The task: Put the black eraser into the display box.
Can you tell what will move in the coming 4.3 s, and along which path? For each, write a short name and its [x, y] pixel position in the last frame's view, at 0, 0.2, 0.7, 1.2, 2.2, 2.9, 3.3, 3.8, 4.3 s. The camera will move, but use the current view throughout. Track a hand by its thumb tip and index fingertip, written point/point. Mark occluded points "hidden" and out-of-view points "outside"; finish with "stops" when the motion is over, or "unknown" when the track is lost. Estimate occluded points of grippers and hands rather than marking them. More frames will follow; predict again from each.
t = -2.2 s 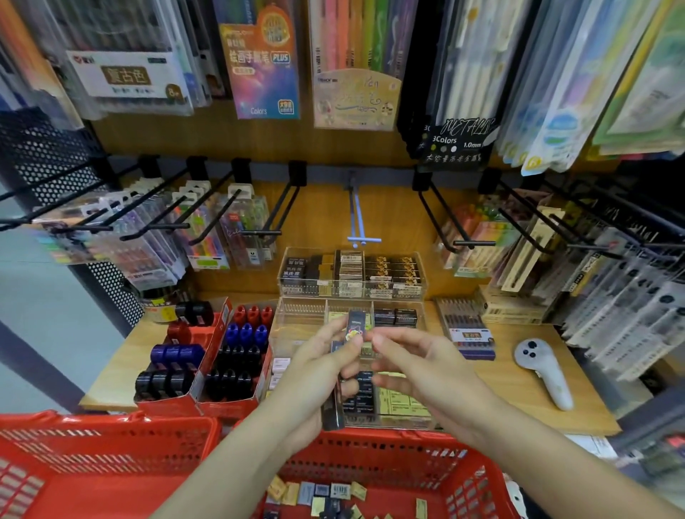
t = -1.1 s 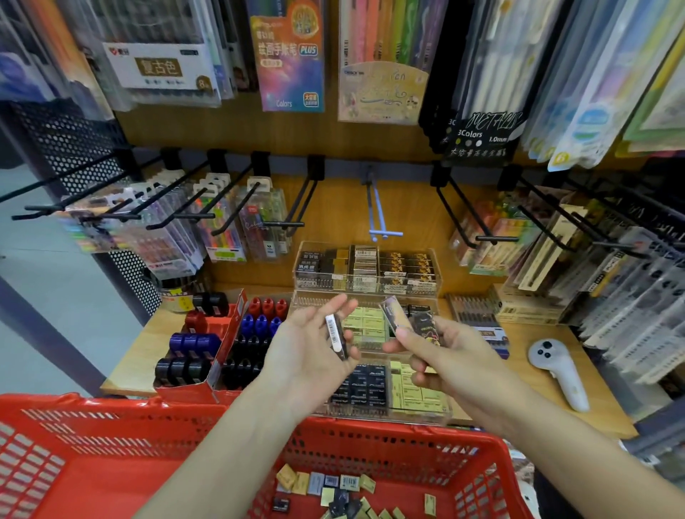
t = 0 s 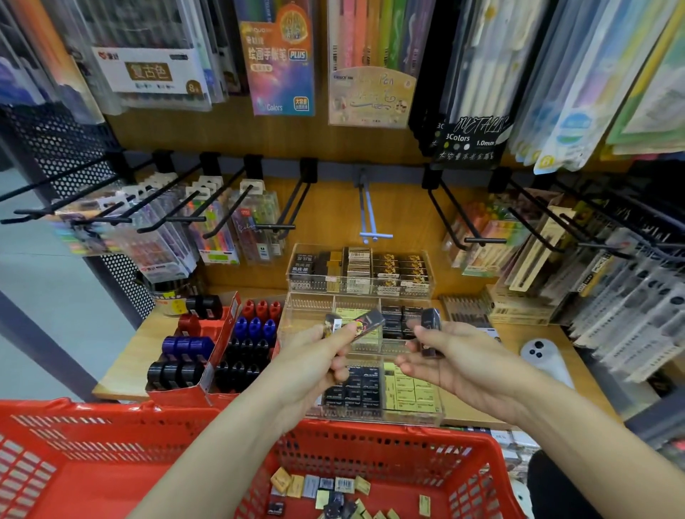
black eraser with gold print: [430, 327] [420, 327] [410, 329] [389, 328] [398, 269] hidden hidden hidden hidden
black eraser with gold print: [366, 322] [359, 320] [395, 342] [381, 342] [397, 276] hidden hidden hidden hidden
black eraser with gold print: [334, 324] [340, 325] [341, 322] [349, 323] [377, 289] [352, 267] [379, 286] [409, 266] [395, 276]
left hand: [356, 326]/[356, 335] [362, 329]/[364, 331] [367, 316]/[368, 320] [375, 307]/[370, 318] [385, 284]/[385, 270] [367, 262]/[359, 264] [387, 294]/[393, 268] [384, 282]/[380, 253] [367, 304]/[378, 267]
right hand: [406, 327]/[397, 323] [402, 323]/[386, 319] [393, 337]/[377, 342] [376, 360]/[388, 315] [393, 264]/[394, 250] [392, 260]/[391, 249] [392, 276]/[388, 277] [413, 263]/[417, 258] [393, 272]/[396, 264]

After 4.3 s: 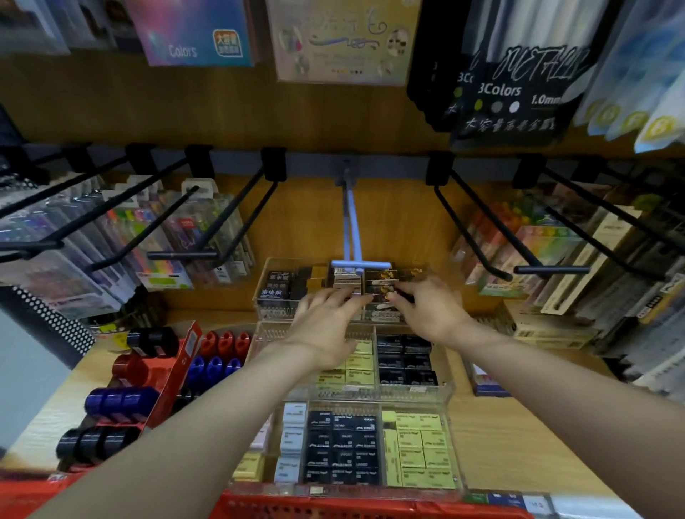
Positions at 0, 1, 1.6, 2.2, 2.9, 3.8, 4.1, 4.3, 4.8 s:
left hand: [358, 336]/[372, 287] [362, 328]/[368, 281] [342, 343]/[354, 293] outside outside outside outside outside outside
right hand: [391, 293]/[394, 280] [390, 327]/[389, 280] [383, 334]/[383, 274] outside outside outside outside outside outside

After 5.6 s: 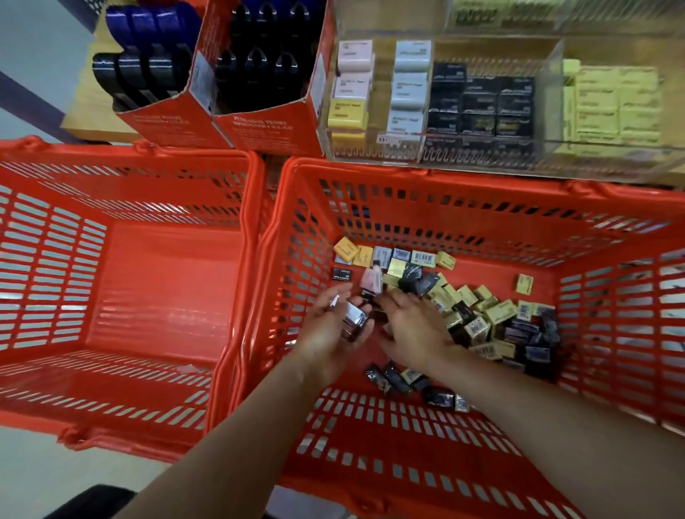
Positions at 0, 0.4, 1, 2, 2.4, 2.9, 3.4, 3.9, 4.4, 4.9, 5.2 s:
black eraser with gold print: hidden hidden [351, 336] [351, 336] [351, 336] [524, 164] hidden outside outside outside hidden
black eraser with barcode: [354, 317] [343, 338] [338, 352] [353, 291] [349, 288] [379, 263] hidden outside outside outside outside
left hand: [348, 298]/[356, 285] [342, 305]/[349, 308] [345, 311]/[349, 315] [364, 248]/[359, 258] [370, 260]/[371, 255] [503, 142]/[479, 168] unknown
right hand: [381, 332]/[378, 295] [373, 320]/[378, 304] [362, 299]/[351, 278] [396, 346]/[385, 338] [357, 329]/[351, 299] [602, 195]/[637, 126] unknown

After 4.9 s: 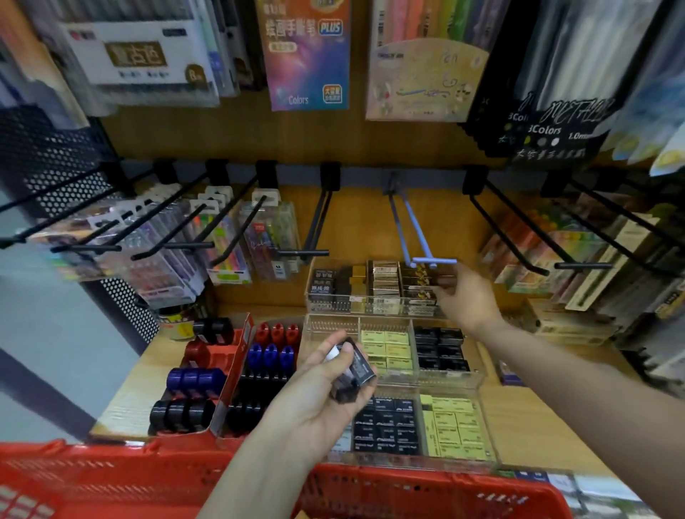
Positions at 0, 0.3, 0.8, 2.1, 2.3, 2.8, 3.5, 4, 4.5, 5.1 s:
black eraser with barcode: [356, 366] [371, 366] [420, 364] [445, 271] [443, 274] hidden hidden hidden hidden hidden
black and white Premium eraser: [347, 377] [366, 381] [403, 379] [346, 379] [356, 376] [406, 367] [420, 373] [457, 366] [494, 373] [453, 391]
black and white Premium eraser: [344, 390] [367, 396] [401, 396] [345, 396] [354, 390] [404, 390] [398, 395] [393, 379] [426, 368] [447, 409]
left hand: [361, 353]/[358, 333] [374, 352]/[370, 336] [401, 359]/[407, 332] [364, 352]/[367, 347] [364, 370]/[360, 342] [407, 355]/[422, 352] [393, 371]/[405, 362] [401, 352]/[419, 340] [422, 375]/[418, 351] [438, 388]/[432, 369]
right hand: [431, 285]/[434, 269] [384, 376]/[384, 371] [433, 380]/[437, 360] [448, 269]/[448, 265] [453, 272]/[444, 263] [421, 371]/[418, 368] [434, 388]/[430, 380] [478, 392]/[470, 342] [487, 357]/[466, 330] [447, 381]/[441, 372]

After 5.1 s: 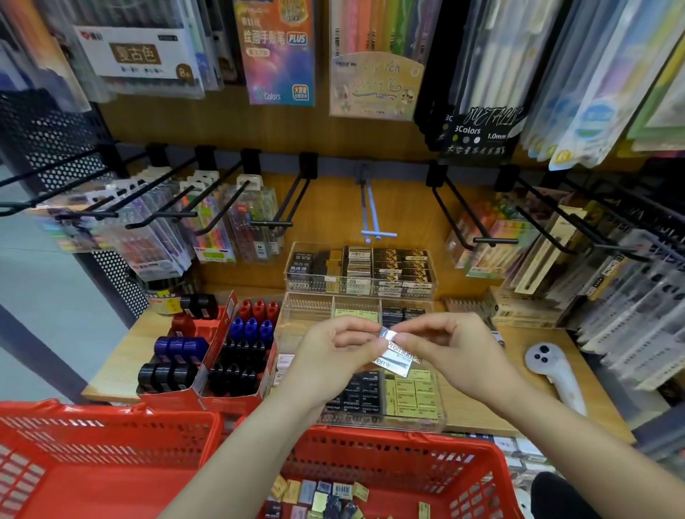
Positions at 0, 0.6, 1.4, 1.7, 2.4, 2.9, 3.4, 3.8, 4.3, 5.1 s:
black and white Premium eraser: [398, 348] [358, 304] [355, 264] hidden hidden hidden hidden hidden hidden hidden
black and white Premium eraser: [392, 362] [357, 317] [355, 273] hidden hidden hidden hidden hidden hidden hidden
left hand: [386, 345]/[383, 330] [352, 304]/[346, 291] [345, 302]/[343, 263] [342, 306]/[344, 263] outside outside outside outside outside outside
right hand: [394, 339]/[389, 332] [354, 323]/[352, 289] [355, 264]/[358, 253] [341, 281]/[352, 266] outside outside outside outside outside outside

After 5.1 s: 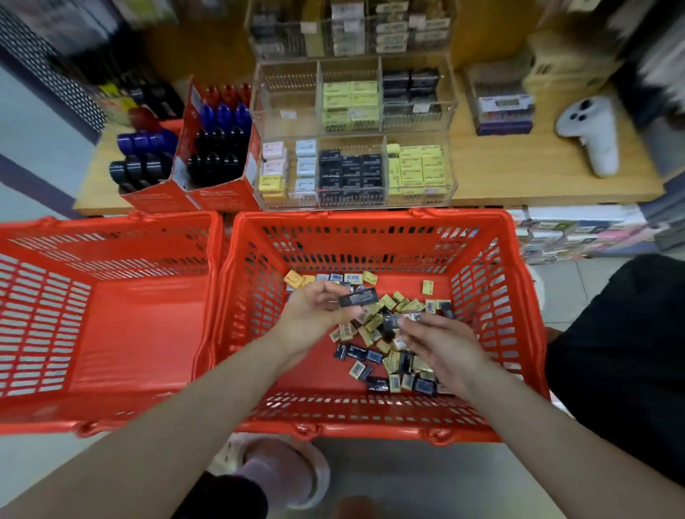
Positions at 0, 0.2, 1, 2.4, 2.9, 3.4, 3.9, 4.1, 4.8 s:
black eraser with gold print: [358, 299] [363, 266] [421, 207] [406, 129] [441, 3] [420, 14] [421, 13] hidden hidden
black eraser with gold print: [401, 320] [431, 289] [462, 178] [406, 103] outside outside outside hidden hidden
left hand: [361, 311]/[349, 295] [363, 278]/[356, 258] [419, 215]/[417, 192] [389, 111]/[398, 118] [405, 47]/outside [394, 62]/outside [393, 70]/outside stops
right hand: [396, 320]/[404, 315] [424, 276]/[424, 279] [437, 204]/[423, 172] [406, 139]/[399, 72] [441, 5]/outside outside outside outside [438, 35]/outside

